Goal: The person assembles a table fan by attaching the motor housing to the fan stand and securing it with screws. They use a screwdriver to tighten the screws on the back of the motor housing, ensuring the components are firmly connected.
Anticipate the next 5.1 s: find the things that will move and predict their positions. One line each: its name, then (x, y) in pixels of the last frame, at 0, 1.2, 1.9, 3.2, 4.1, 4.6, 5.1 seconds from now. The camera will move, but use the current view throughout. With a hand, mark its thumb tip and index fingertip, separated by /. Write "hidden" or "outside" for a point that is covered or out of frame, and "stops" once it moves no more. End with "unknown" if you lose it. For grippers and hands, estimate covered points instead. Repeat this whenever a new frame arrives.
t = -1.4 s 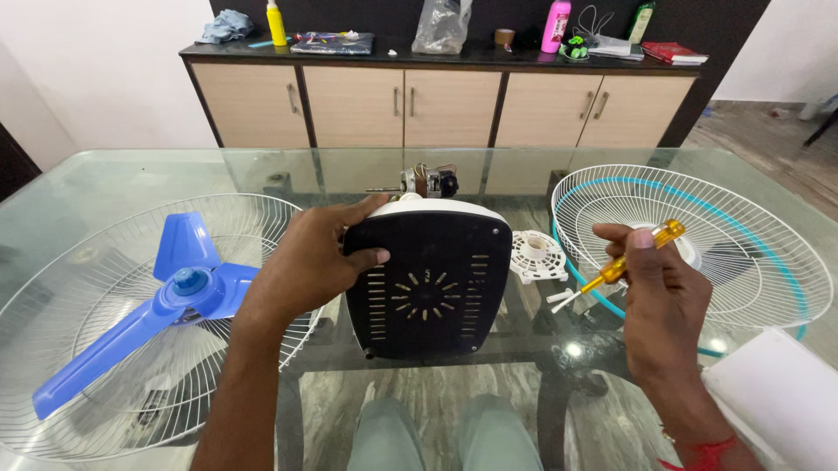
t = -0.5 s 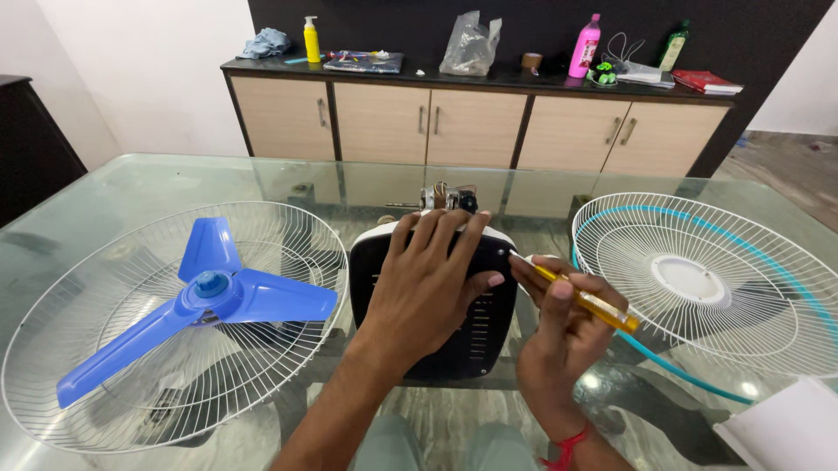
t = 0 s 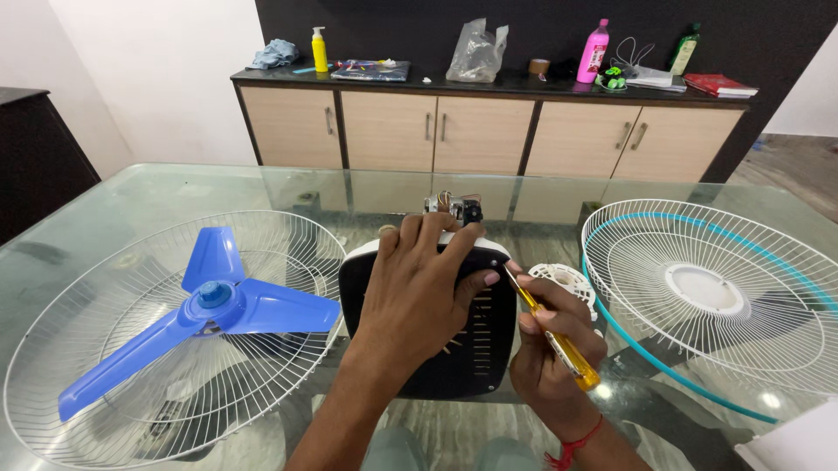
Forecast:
yellow-handled screwdriver: (550, 327) (556, 327) (534, 337) (525, 338) (531, 336) stops
right hand: (522, 315)/(538, 311) (517, 314)/(538, 299) (503, 321)/(534, 328) (511, 367)/(520, 303) (500, 342)/(500, 344) (504, 352)/(519, 321) (521, 364)/(526, 309)

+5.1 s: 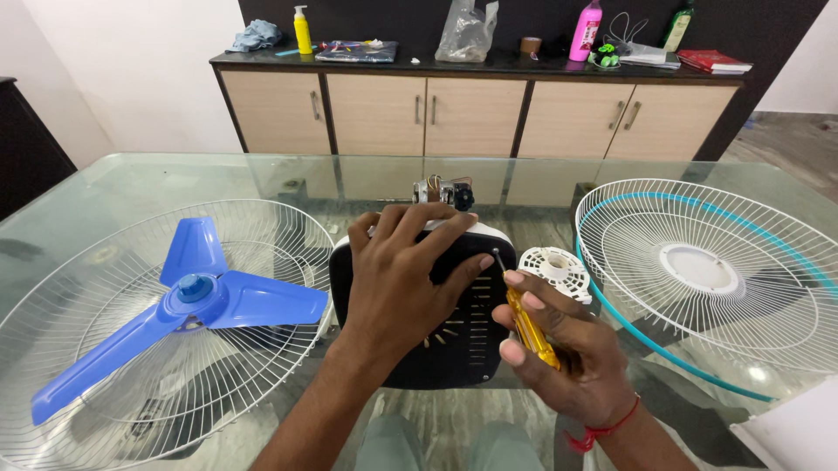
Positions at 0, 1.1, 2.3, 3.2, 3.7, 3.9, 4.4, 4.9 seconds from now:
right hand: (517, 351)/(521, 294) (524, 355)/(528, 292) (568, 352)/(537, 293) (533, 363)/(529, 301) (532, 358)/(540, 309) (524, 359)/(542, 307) (509, 326)/(541, 354) (521, 317)/(551, 353)

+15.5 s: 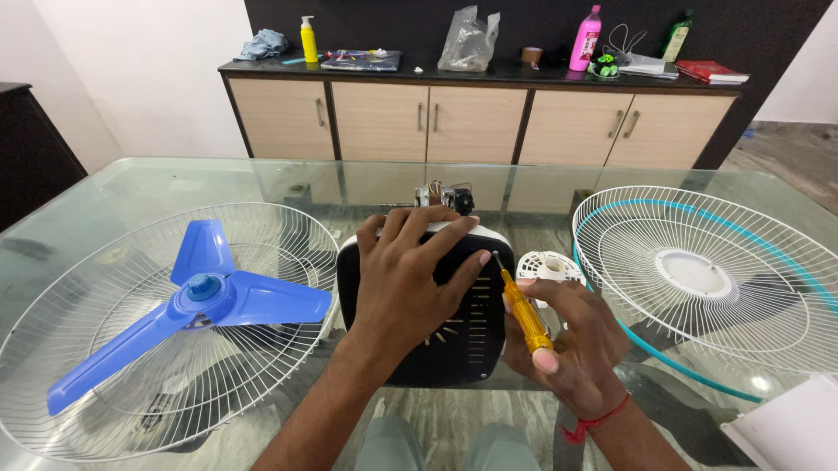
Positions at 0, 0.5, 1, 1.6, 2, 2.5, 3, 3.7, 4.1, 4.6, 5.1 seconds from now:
left hand: (481, 259)/(470, 226) (481, 257)/(470, 226) (485, 258)/(476, 223) (484, 262)/(488, 231) (488, 272)/(491, 232) (491, 274)/(490, 234) (492, 274)/(493, 236) (492, 266)/(486, 250) (490, 263)/(478, 250) stops

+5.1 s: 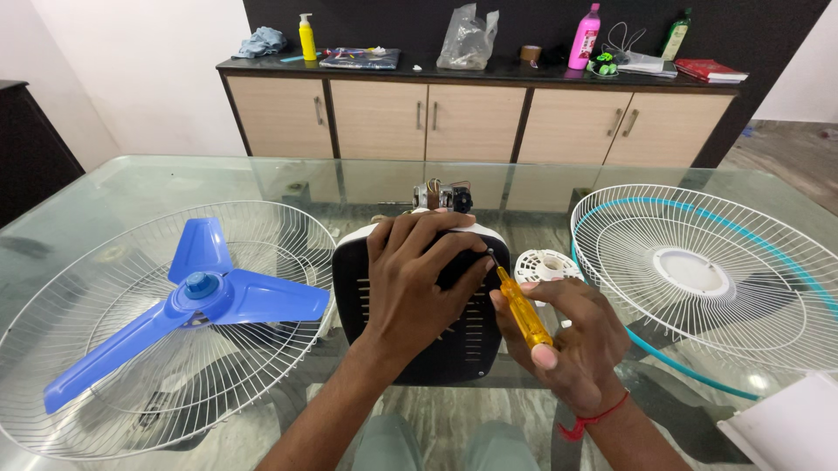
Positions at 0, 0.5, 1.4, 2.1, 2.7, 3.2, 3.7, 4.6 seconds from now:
right hand: (493, 303)/(531, 336) (494, 304)/(538, 339) (503, 304)/(539, 336) (500, 305)/(531, 335) (506, 304)/(547, 330) (506, 299)/(547, 327) (511, 298)/(547, 326) (503, 298)/(550, 323)

